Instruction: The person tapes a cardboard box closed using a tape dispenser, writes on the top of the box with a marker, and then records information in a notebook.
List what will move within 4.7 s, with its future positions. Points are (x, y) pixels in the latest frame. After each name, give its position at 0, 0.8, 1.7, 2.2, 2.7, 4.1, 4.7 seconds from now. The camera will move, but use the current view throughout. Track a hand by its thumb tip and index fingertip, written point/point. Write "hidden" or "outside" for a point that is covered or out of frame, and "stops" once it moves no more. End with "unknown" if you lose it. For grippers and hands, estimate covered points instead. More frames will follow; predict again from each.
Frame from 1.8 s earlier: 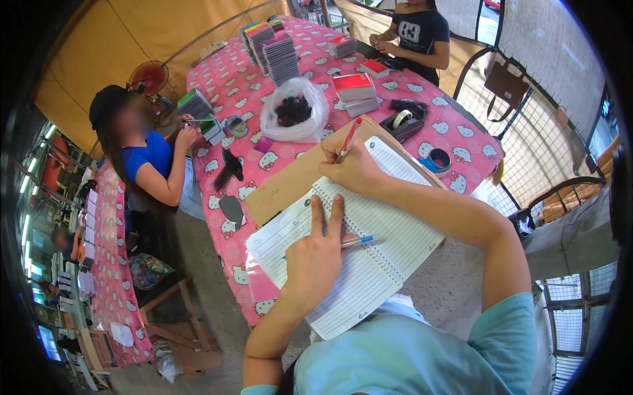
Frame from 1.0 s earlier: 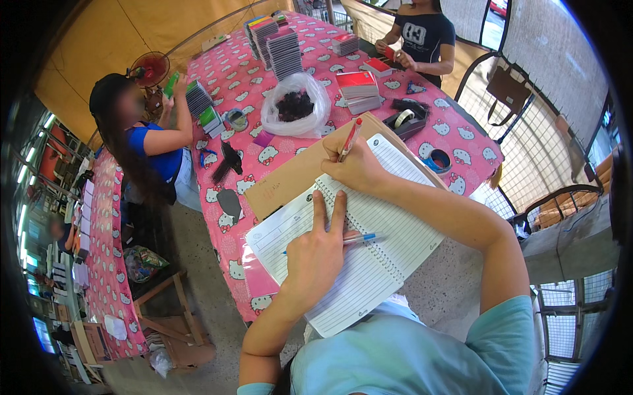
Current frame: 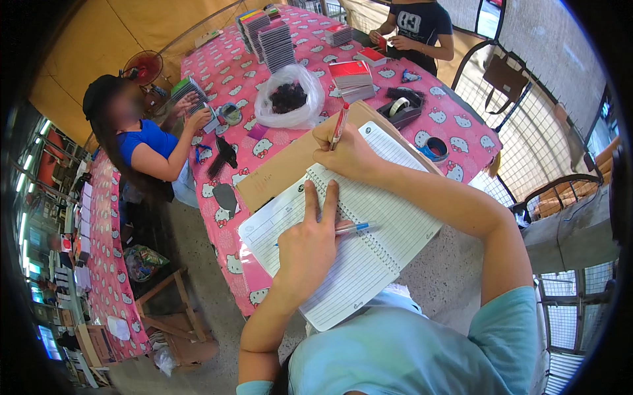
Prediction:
red pen: (338, 127) (338, 124) (371, 92) (356, 112) stops
right hand: (321, 151)/(334, 147) (322, 150)/(334, 145) (335, 102)/(350, 111) (334, 138)/(349, 133) (332, 140)/(346, 136) (336, 137)/(348, 135) (337, 136)/(350, 132)

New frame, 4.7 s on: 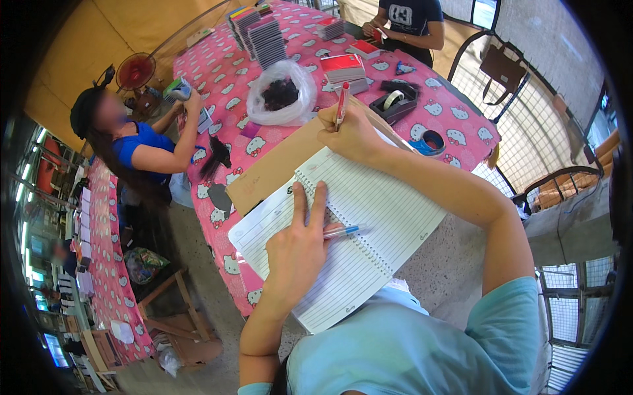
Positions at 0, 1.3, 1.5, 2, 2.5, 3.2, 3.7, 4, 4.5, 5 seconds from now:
red pen: (341, 107) (341, 105) (368, 82) (282, 285) (225, 339) (290, 241) (316, 240) stops
blue pen: (325, 235) (326, 235) (324, 231) (236, 202) (284, 168) (321, 113) (340, 98) (378, 58) (339, 102) (350, 105)
left hand: (337, 225)/(319, 187) (336, 226)/(320, 188) (327, 222)/(309, 180) (243, 337)/(182, 136) (215, 317)/(166, 220) (313, 243)/(295, 233) (331, 241)/(325, 191) stops
right hand: (326, 134)/(339, 130) (328, 131)/(341, 128) (331, 102)/(348, 110) (270, 233)/(269, 218) (248, 198)/(246, 181) (291, 114)/(301, 123) (286, 119)/(306, 125) (339, 41)/(339, 61) (293, 127)/(310, 123) (304, 108)/(321, 115)

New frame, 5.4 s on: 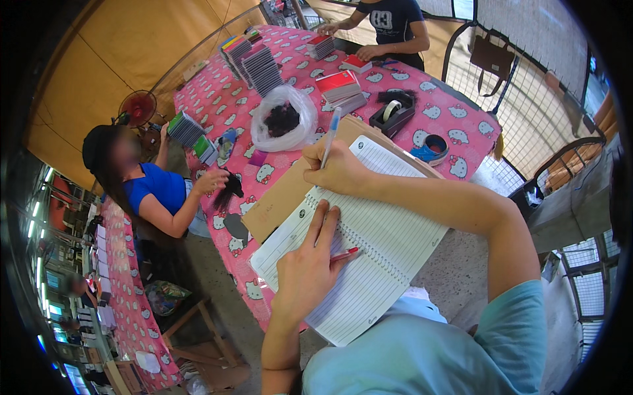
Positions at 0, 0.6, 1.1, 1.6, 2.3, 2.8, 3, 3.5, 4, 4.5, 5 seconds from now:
blue pen: (329, 140) (330, 140) (324, 146) (329, 142) (328, 140) (328, 142) (327, 141) (333, 135) (331, 136) (327, 138) (356, 116)
right hand: (311, 172)/(322, 166) (312, 171)/(323, 165) (311, 173)/(321, 167) (313, 170)/(322, 165) (315, 170)/(324, 164) (315, 171)/(324, 165) (315, 170)/(329, 163) (317, 165)/(332, 160) (317, 167)/(330, 160) (316, 168)/(330, 161) (322, 132)/(341, 135)

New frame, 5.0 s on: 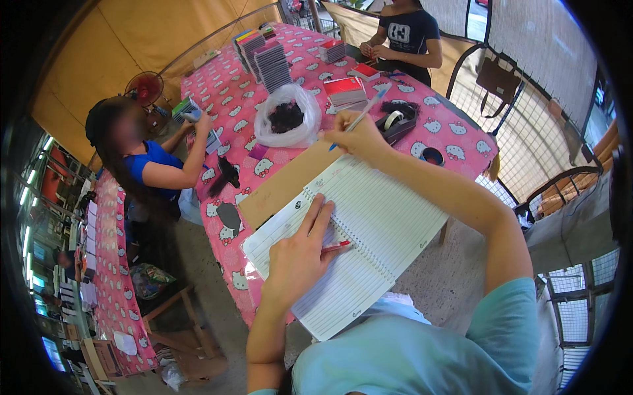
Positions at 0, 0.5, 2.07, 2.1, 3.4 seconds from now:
blue pen: (359, 118) (341, 124) (343, 122) (343, 122) (399, 92)
right hand: (325, 130)/(343, 135) (325, 151)/(337, 148) (328, 151)/(340, 146) (328, 151)/(340, 146) (381, 72)/(370, 88)

